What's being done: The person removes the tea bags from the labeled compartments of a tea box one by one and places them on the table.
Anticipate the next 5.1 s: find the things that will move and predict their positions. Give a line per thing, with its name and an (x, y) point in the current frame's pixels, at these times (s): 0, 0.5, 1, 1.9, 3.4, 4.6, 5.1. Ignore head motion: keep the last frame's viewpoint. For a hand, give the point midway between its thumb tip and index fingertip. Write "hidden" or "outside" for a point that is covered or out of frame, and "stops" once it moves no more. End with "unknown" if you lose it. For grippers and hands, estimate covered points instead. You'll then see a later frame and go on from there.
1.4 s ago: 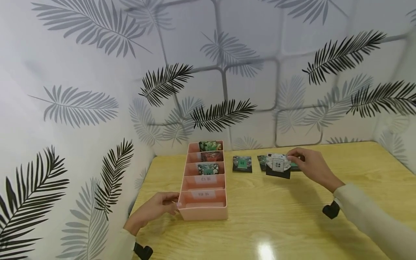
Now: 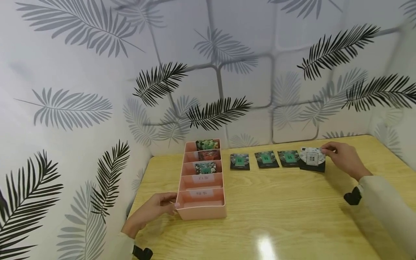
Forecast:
right hand: (312, 148) (314, 143) (312, 145) (309, 147) (252, 146) (203, 161) (207, 164)

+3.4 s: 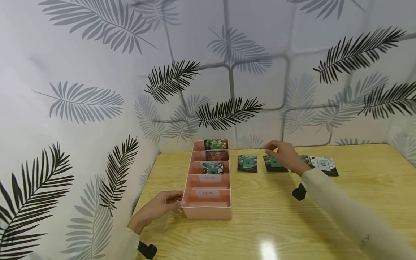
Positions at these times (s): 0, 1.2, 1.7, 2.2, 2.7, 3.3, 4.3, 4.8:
teal and black floral tea bag: (213, 168) (213, 168) (213, 168) (213, 168) (211, 168) (212, 167) (219, 162) (229, 163)
right hand: (261, 149) (211, 161) (214, 164) (219, 160) (218, 162) (218, 160) (226, 152) (236, 153)

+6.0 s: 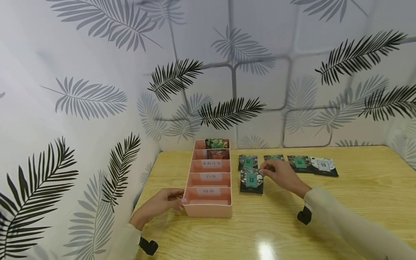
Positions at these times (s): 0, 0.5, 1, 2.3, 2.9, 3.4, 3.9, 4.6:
right hand: (256, 168) (256, 171) (254, 173) (255, 168) (248, 159) (235, 154) (222, 151) (217, 152)

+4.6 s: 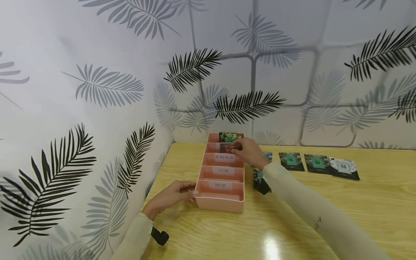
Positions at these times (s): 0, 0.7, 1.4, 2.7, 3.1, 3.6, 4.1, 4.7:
red and black tea bag: (228, 148) (229, 149) (230, 149) (239, 145) (247, 151) (257, 155) (270, 163) (284, 174)
right hand: (231, 147) (233, 146) (235, 150) (245, 139) (253, 143) (263, 148) (275, 155) (288, 164)

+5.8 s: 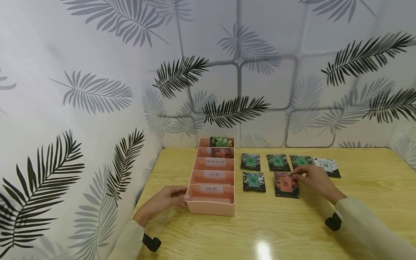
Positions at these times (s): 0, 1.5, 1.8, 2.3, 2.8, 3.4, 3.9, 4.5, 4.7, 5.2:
right hand: (286, 172) (285, 164) (280, 162) (266, 157) (247, 153) (230, 152) (226, 152) (224, 150) (225, 148) (223, 152)

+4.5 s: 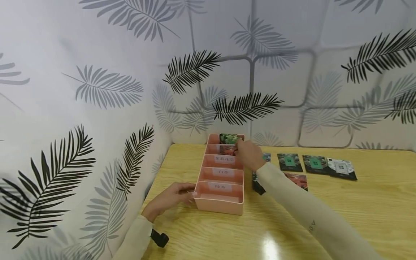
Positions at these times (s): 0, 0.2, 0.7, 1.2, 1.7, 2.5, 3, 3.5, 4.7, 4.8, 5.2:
red and black tea bag: (228, 150) (227, 150) (228, 150) (231, 149) (235, 146) (252, 150) (268, 157) (285, 164) (323, 183) (325, 184) (327, 186)
right hand: (234, 148) (234, 146) (232, 150) (237, 144) (242, 142) (261, 147) (276, 153) (291, 156) (326, 169) stops

